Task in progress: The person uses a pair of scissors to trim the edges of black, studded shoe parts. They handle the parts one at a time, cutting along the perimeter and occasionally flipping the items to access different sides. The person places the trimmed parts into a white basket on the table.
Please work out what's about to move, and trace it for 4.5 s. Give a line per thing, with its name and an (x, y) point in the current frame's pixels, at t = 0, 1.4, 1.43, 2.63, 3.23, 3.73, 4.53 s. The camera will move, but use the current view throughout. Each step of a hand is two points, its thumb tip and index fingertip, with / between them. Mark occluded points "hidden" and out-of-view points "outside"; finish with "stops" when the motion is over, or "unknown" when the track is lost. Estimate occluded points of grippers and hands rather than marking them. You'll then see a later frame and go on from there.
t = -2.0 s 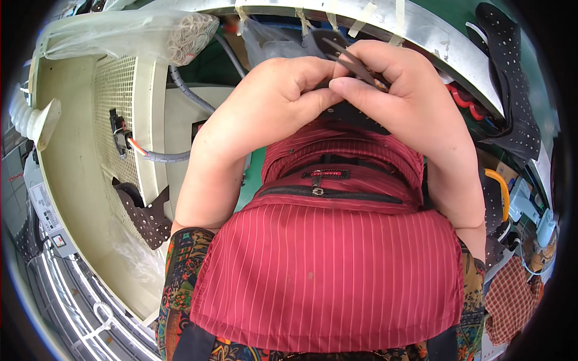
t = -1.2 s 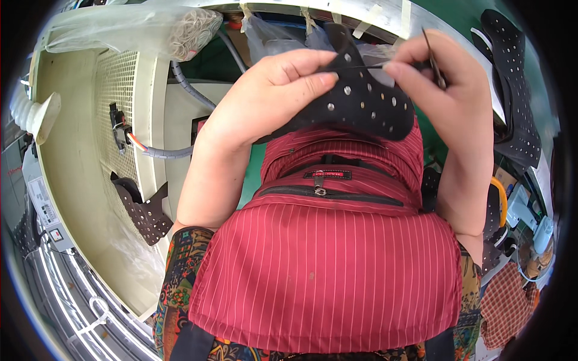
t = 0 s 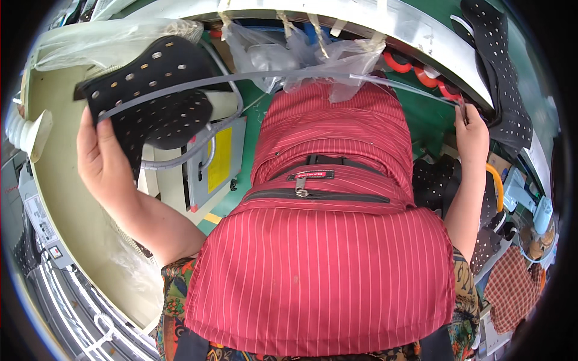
thread snip scissors: (463, 112) (347, 68) (354, 63) (341, 46) (348, 42) (377, 67) (370, 16)
black studded shoe part: (152, 95) (275, 73) (282, 74) (323, 97) (314, 100) (299, 78) (327, 86)
thin dark tape strip: (280, 74) (282, 53) (289, 56) (306, 65) (307, 61) (299, 53) (316, 52)
left hand: (102, 119)/(96, 99) (245, 64)/(247, 36) (251, 67)/(256, 39) (286, 101)/(296, 77) (286, 83)/(292, 70) (273, 66)/(282, 39) (285, 94)/(307, 56)
right hand: (458, 107)/(462, 113) (313, 94)/(300, 50) (319, 84)/(307, 46) (319, 65)/(328, 57) (324, 67)/(305, 28) (347, 59)/(339, 39) (337, 31)/(340, 27)

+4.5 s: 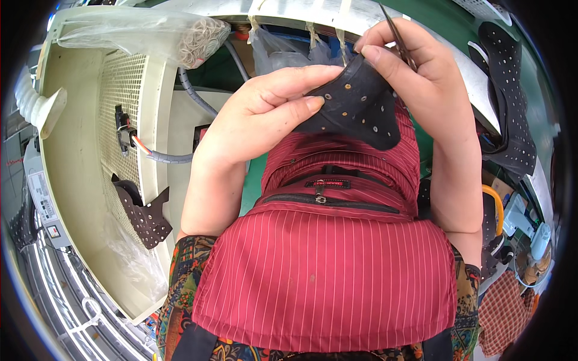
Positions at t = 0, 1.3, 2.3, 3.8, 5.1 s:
thread snip scissors: (400, 43) (408, 68) (384, 66) (416, 65) (373, 88)
black studded shoe part: (354, 104) (342, 84) (337, 92) (340, 98) (338, 109)
thin dark tape strip: (348, 70) (338, 62) (334, 63) (349, 76) hidden
left hand: (315, 106)/(338, 73) (310, 62)/(316, 57) (307, 67)/(320, 57) (321, 91)/(339, 73) (331, 107)/(338, 93)
right hand: (369, 53)/(371, 49) (367, 72)/(365, 67) (359, 70)/(365, 66) (384, 75)/(392, 71) (355, 96)/(368, 86)

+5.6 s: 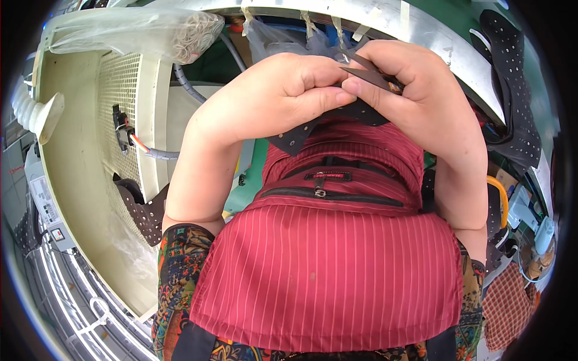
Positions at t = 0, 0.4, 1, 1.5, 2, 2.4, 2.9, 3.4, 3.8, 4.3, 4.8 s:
thread snip scissors: (372, 74) (397, 60) (398, 63) (391, 49) (390, 43) (375, 54) (371, 61) (395, 59) (386, 55) (369, 65) (376, 68)
black studded shoe part: (339, 113) (341, 91) (339, 103) (337, 97) (341, 97) (343, 98) (340, 103) (352, 98) (352, 96) (349, 95) (344, 87)
thin dark tape strip: hidden (351, 64) (348, 74) (346, 71) (345, 69) (344, 68) (350, 72) (355, 75) (349, 77) (346, 66) (344, 64)
left hand: (338, 96)/(347, 87) (325, 74)/(334, 60) (334, 90)/(344, 72) (330, 84)/(340, 66) (336, 87)/(350, 70) (338, 85)/(341, 72) (339, 84)/(345, 75) (343, 92)/(354, 76) (337, 93)/(348, 75) (339, 78)/(344, 65) (329, 70)/(329, 56)
right hand: (353, 86)/(363, 72) (384, 68)/(388, 51) (371, 77)/(395, 77) (368, 69)/(393, 69) (366, 60)/(388, 64) (356, 67)/(369, 65) (357, 81)/(372, 68) (377, 73)/(383, 66) (369, 69)/(376, 62) (367, 75)/(369, 56) (376, 77)/(379, 59)

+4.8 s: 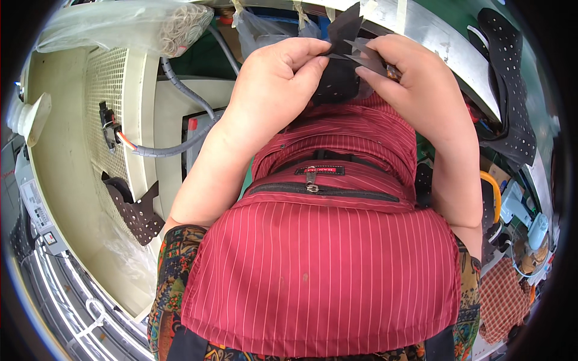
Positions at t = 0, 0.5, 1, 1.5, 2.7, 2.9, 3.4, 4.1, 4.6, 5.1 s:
thread snip scissors: (372, 60) (390, 38) (383, 39) (421, 50) (371, 64) (388, 48) (397, 75) (392, 114) (487, 156) (470, 160)
black studded shoe part: (338, 79) (346, 79) (347, 86) (326, 78) (336, 81) (341, 73) (336, 79) (317, 94) hidden (513, 101)
thin dark tape strip: (338, 56) (351, 55) (351, 61) (366, 57) (345, 56) hidden hidden hidden hidden hidden
left hand: (322, 62)/(323, 48) (335, 73)/(340, 59) (344, 75)/(347, 62) (322, 62)/(319, 51) (329, 64)/(325, 67) (328, 68)/(322, 70) (303, 98)/(304, 80) (275, 71)/(277, 69) unknown
right hand: (372, 70)/(375, 52) (368, 53)/(374, 52) (364, 59)/(372, 55) (419, 31)/(386, 33) (354, 68)/(359, 68) (378, 57)/(369, 57) (371, 71)/(386, 79) (370, 124)/(386, 121) (478, 146)/(478, 140) (485, 153)/(480, 142)

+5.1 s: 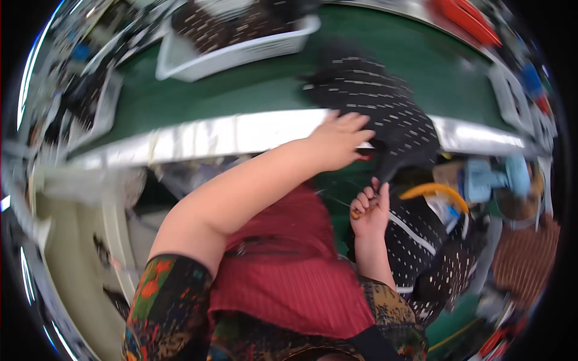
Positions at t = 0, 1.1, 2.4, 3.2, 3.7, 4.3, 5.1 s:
thread snip scissors: (372, 200) (252, 211) (253, 223) (380, 181) (379, 182) (339, 203) (245, 186)
thin dark tape strip: hidden (229, 213) (194, 216) (198, 219) (164, 258) (212, 209) hidden
left hand: (358, 155)/(371, 132) (206, 204)/(216, 198) (151, 205)/(170, 202) (59, 253)/(65, 255) (62, 272)/(70, 283) (198, 210)/(205, 205) (102, 271)/(95, 270)
right hand: (386, 184)/(375, 179) (239, 223)/(230, 193) (232, 231)/(234, 218) (367, 181)/(369, 185) (368, 179)/(369, 181) (317, 191)/(314, 180) (235, 193)/(237, 191)

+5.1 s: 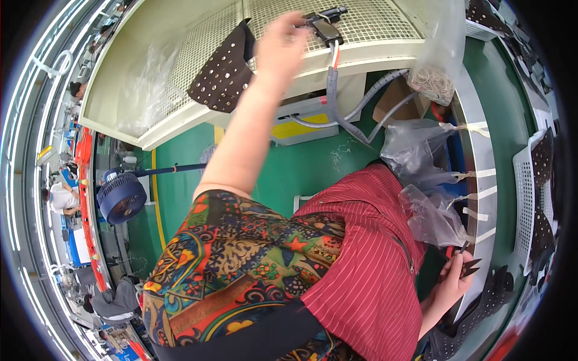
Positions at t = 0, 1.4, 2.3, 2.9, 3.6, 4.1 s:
thread snip scissors: (466, 268) (458, 271) (437, 301) (458, 290) (420, 289) outside
black studded shoe part: (224, 72) (137, 31) (434, 253) (484, 249) (464, 242) (465, 234)
left hand: (306, 32)/(300, 16) outside (444, 254)/(460, 243) (524, 227)/(544, 236) (473, 244)/(491, 241) (468, 234)/(484, 227)
right hand: (460, 256)/(458, 253) (454, 261)/(456, 257) (433, 289)/(445, 287) (465, 283)/(464, 278) (418, 277)/(416, 275) outside

